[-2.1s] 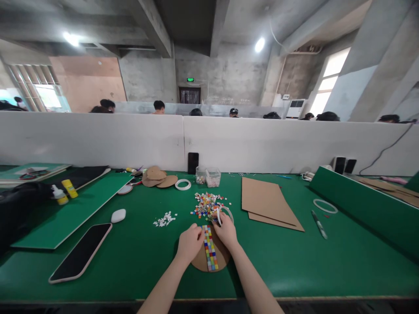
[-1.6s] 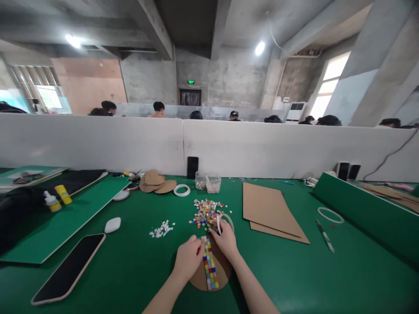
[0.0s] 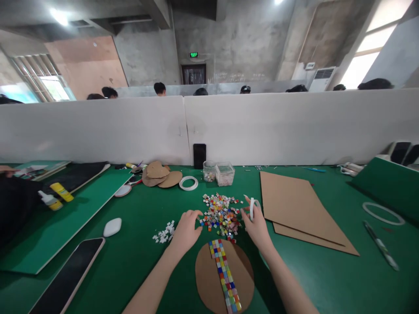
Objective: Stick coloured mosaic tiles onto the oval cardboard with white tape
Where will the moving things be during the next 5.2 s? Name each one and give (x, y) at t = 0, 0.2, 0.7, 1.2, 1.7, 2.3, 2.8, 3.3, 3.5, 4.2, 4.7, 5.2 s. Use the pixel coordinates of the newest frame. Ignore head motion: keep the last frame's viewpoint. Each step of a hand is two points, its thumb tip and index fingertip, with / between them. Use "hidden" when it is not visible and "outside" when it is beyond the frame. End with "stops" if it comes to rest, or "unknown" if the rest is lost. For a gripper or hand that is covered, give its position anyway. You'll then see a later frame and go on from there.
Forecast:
white tape roll: (255, 211) (256, 212) (258, 212) (256, 214) (249, 213) (218, 216) (225, 215) (239, 210) (236, 211) (239, 209) (243, 209) (243, 208)
left hand: (199, 227)/(204, 217) (201, 225)/(207, 218) (200, 220)/(200, 214) (204, 222)/(208, 210) (198, 220)/(205, 210) (209, 217)/(211, 211) (213, 220)/(214, 212) (206, 215)/(211, 214) (204, 214)/(209, 213) (211, 224)/(217, 219) (206, 218)/(211, 214) (206, 216)/(210, 211)

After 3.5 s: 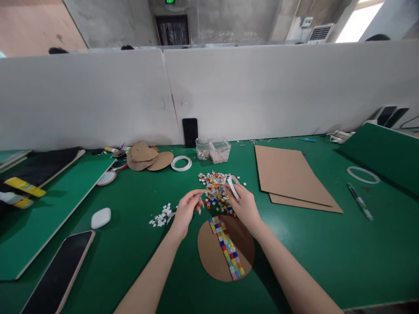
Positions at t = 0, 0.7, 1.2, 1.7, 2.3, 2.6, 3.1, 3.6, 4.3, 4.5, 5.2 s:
white tape roll: (234, 188) (237, 185) (242, 185) (241, 183) (236, 186) (237, 187) (235, 186) (237, 187) (224, 197) (220, 200) (219, 203)
small blue mosaic tile: hidden (206, 204) (202, 200) (203, 199) (210, 205) (215, 209) (207, 201) (209, 202) (211, 203) (212, 205) (216, 218)
left hand: (201, 194)/(206, 192) (210, 204)/(216, 198) (204, 198)/(208, 193) (203, 196)/(207, 191) (214, 201)/(216, 195) (216, 204)/(223, 201) (209, 198)/(218, 199) (213, 202)/(220, 195) (211, 198)/(210, 215) (215, 200)/(212, 216) (215, 202)/(218, 207)
right hand: (228, 190)/(222, 187) (236, 188)/(231, 180) (237, 184)/(234, 180) (237, 185)/(236, 177) (231, 190)/(228, 193) (232, 190)/(230, 195) (231, 189)/(230, 195) (233, 189)/(229, 193) (217, 200)/(217, 204) (214, 203)/(216, 212) (213, 204)/(220, 214)

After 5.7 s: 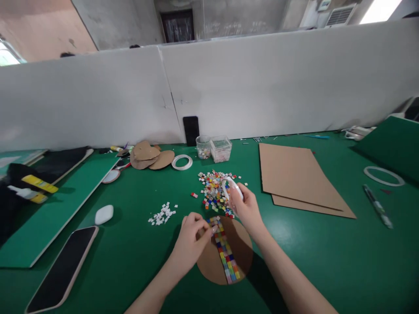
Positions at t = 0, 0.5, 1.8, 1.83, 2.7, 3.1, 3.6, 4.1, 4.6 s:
white tape roll: (233, 189) hidden (234, 193) (233, 192) (239, 186) (239, 186) (242, 186) (221, 195) (214, 202)
left hand: (213, 225)/(209, 238) (207, 231)/(209, 238) (216, 235)/(208, 234) (216, 234)/(207, 235) (204, 231)/(205, 239) (190, 215)/(192, 227) (194, 189)/(196, 199) (196, 190)/(198, 204) (208, 202)/(216, 203)

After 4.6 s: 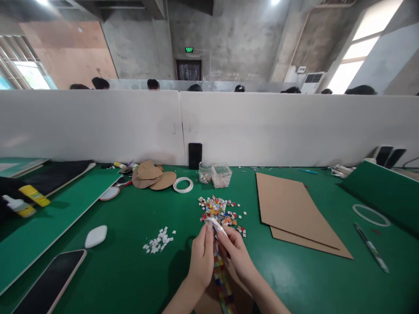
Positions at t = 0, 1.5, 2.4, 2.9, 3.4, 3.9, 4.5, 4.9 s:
left hand: (211, 228)/(218, 230) (215, 232)/(219, 239) (213, 232)/(218, 241) (213, 229)/(220, 230) (218, 232)/(222, 240) (214, 234)/(218, 240) (215, 234)/(221, 236) (215, 235)/(220, 236)
right hand: (217, 229)/(215, 241) (218, 228)/(211, 232) (216, 230)/(209, 237) (217, 227)/(209, 232) (222, 225)/(214, 224) (218, 229)/(210, 224) (219, 229)/(212, 224) (218, 230)/(211, 234)

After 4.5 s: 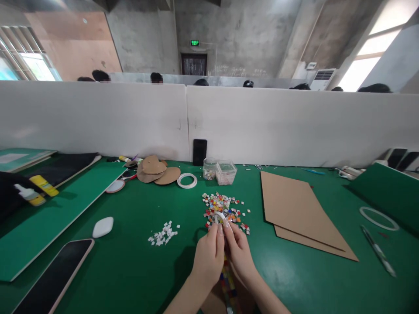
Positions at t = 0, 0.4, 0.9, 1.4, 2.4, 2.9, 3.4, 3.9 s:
white tape roll: (221, 221) (222, 221) (221, 222) (221, 221) (232, 229) (242, 229) (242, 228) (235, 221)
left hand: (220, 231)/(225, 233) (220, 231)/(224, 232) (218, 229)/(223, 225) (216, 223)/(222, 229) (208, 225)/(213, 223) (219, 224)/(224, 230) (219, 224)/(223, 233) (222, 229)/(225, 239)
right hand: (224, 226)/(217, 221) (223, 227)/(216, 231) (223, 225)/(214, 224) (226, 223)/(217, 219) (222, 225)/(214, 220) (224, 226)/(220, 228) (224, 223)/(225, 223) (226, 221)/(220, 229)

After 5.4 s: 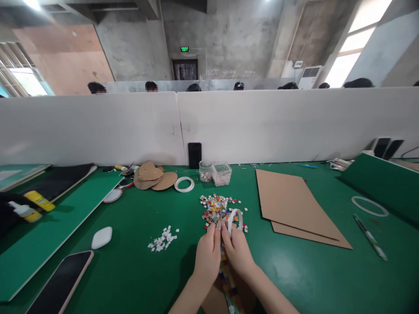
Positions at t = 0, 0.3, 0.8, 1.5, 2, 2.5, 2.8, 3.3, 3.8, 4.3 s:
left hand: (218, 227)/(224, 234) (218, 227)/(223, 236) (217, 227)/(224, 235) (214, 226)/(220, 227) (217, 228)/(223, 236) (218, 227)/(221, 238) (217, 229)/(219, 240) (215, 227)/(218, 239) (216, 225)/(222, 229) (218, 227)/(220, 237)

